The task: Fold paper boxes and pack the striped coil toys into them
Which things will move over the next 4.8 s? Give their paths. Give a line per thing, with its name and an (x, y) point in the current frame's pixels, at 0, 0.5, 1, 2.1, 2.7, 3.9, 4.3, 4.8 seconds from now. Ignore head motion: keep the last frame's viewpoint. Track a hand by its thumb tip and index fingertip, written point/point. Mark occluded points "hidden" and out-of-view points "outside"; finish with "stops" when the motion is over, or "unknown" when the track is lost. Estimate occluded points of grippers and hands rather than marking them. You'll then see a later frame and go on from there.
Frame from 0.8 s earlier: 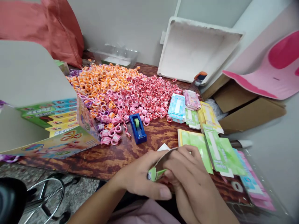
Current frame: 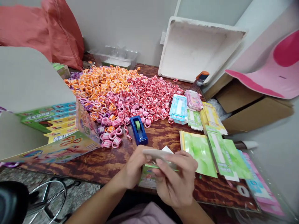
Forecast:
green window packaging box: (153, 168) (156, 164) (159, 181) (151, 182) (153, 173) (149, 162) (153, 164) (156, 177)
left hand: (148, 153)/(154, 155) (149, 155)/(161, 154) (161, 182)/(175, 178) (163, 185)/(174, 169) (161, 172)/(166, 162) (141, 167)/(151, 144) (146, 169)/(140, 155) (145, 168)/(147, 184)
right hand: (162, 166)/(156, 164) (172, 175)/(161, 172) unknown

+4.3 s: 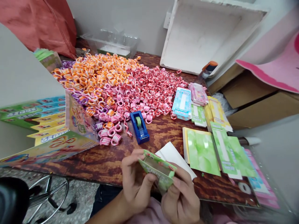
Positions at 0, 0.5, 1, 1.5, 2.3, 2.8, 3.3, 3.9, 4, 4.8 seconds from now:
green window packaging box: (158, 170) (162, 188) (155, 168) (159, 166) (155, 167) (146, 174) (163, 188) (123, 182) (126, 191) (128, 163)
left hand: (150, 175)/(143, 159) (149, 178)/(151, 195) (146, 165)/(141, 166) (155, 170)/(156, 166) (148, 167)/(154, 164) (142, 180)/(146, 169) (152, 193)/(146, 169) (132, 182)/(129, 177) (127, 181)/(126, 180) (141, 168)/(142, 154)
right hand: (176, 183)/(179, 177) (174, 198)/(161, 183) (164, 180)/(167, 168) (169, 173)/(168, 168) (166, 162)/(163, 154) (164, 181)/(168, 156) (168, 176)/(171, 168) (170, 174)/(173, 164) (170, 174)/(173, 164) (171, 175)/(171, 167)

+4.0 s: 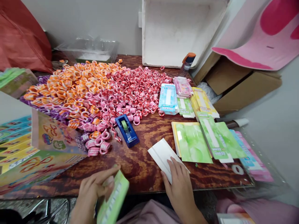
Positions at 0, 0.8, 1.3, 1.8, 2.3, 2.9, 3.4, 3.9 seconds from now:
green window packaging box: (114, 200) (118, 169) (116, 168) stops
green and white paper insert card: (166, 159) (162, 161) (160, 193) (159, 202) (149, 204) (144, 200) (144, 198) (140, 205)
left hand: (115, 189)/(113, 189) (133, 173)/(132, 158) (147, 197)/(157, 167) (152, 177)/(151, 174) (154, 188)/(162, 166) (155, 184)/(158, 181) (156, 200)/(170, 171) (152, 201)/(164, 171)
right hand: (163, 172)/(165, 161) (164, 172)/(163, 165) (172, 183)/(161, 182) (186, 186)/(166, 179) (165, 195)/(155, 191) (161, 189)/(154, 181) (163, 200)/(153, 201) (158, 203)/(149, 204)

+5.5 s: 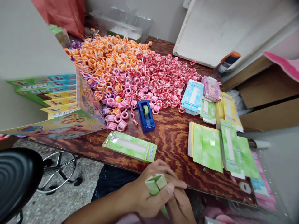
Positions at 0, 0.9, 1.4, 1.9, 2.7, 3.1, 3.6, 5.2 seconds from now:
green window packaging box: (130, 147) (130, 147) (130, 147) (130, 147) (129, 145) (141, 153) (142, 151) (173, 163)
green and white paper insert card: (157, 189) (158, 180) (155, 180) (157, 181) (193, 174) (192, 171) (181, 165) (195, 153)
left hand: (177, 189)/(191, 192) (154, 163)/(169, 162) (146, 157)/(156, 165) (145, 158)/(146, 174) (147, 161)/(147, 144) (151, 174)/(149, 143) (137, 177)/(140, 137) (169, 177)/(174, 151)
right hand: (165, 192)/(156, 181) (163, 185)/(161, 195) (163, 185)/(161, 188) (166, 182)/(165, 187) (201, 180)/(198, 176) (205, 180)/(200, 169) (199, 180)/(197, 165) unknown

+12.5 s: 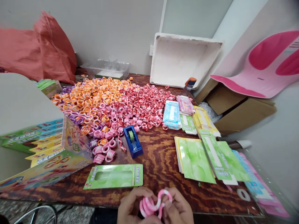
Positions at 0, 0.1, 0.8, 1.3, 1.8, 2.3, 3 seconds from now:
green window packaging box: (114, 176) (114, 176) (114, 176) (114, 176) (114, 176) (114, 176) (136, 186)
pink and white striped coil toy: (155, 204) (153, 205) (156, 204) (185, 204) (175, 203) (168, 212) (194, 185)
left hand: (159, 223)/(150, 204) (156, 214)/(149, 203) (143, 198)/(140, 208) outside (176, 218)/(177, 220) outside (138, 204)/(140, 173)

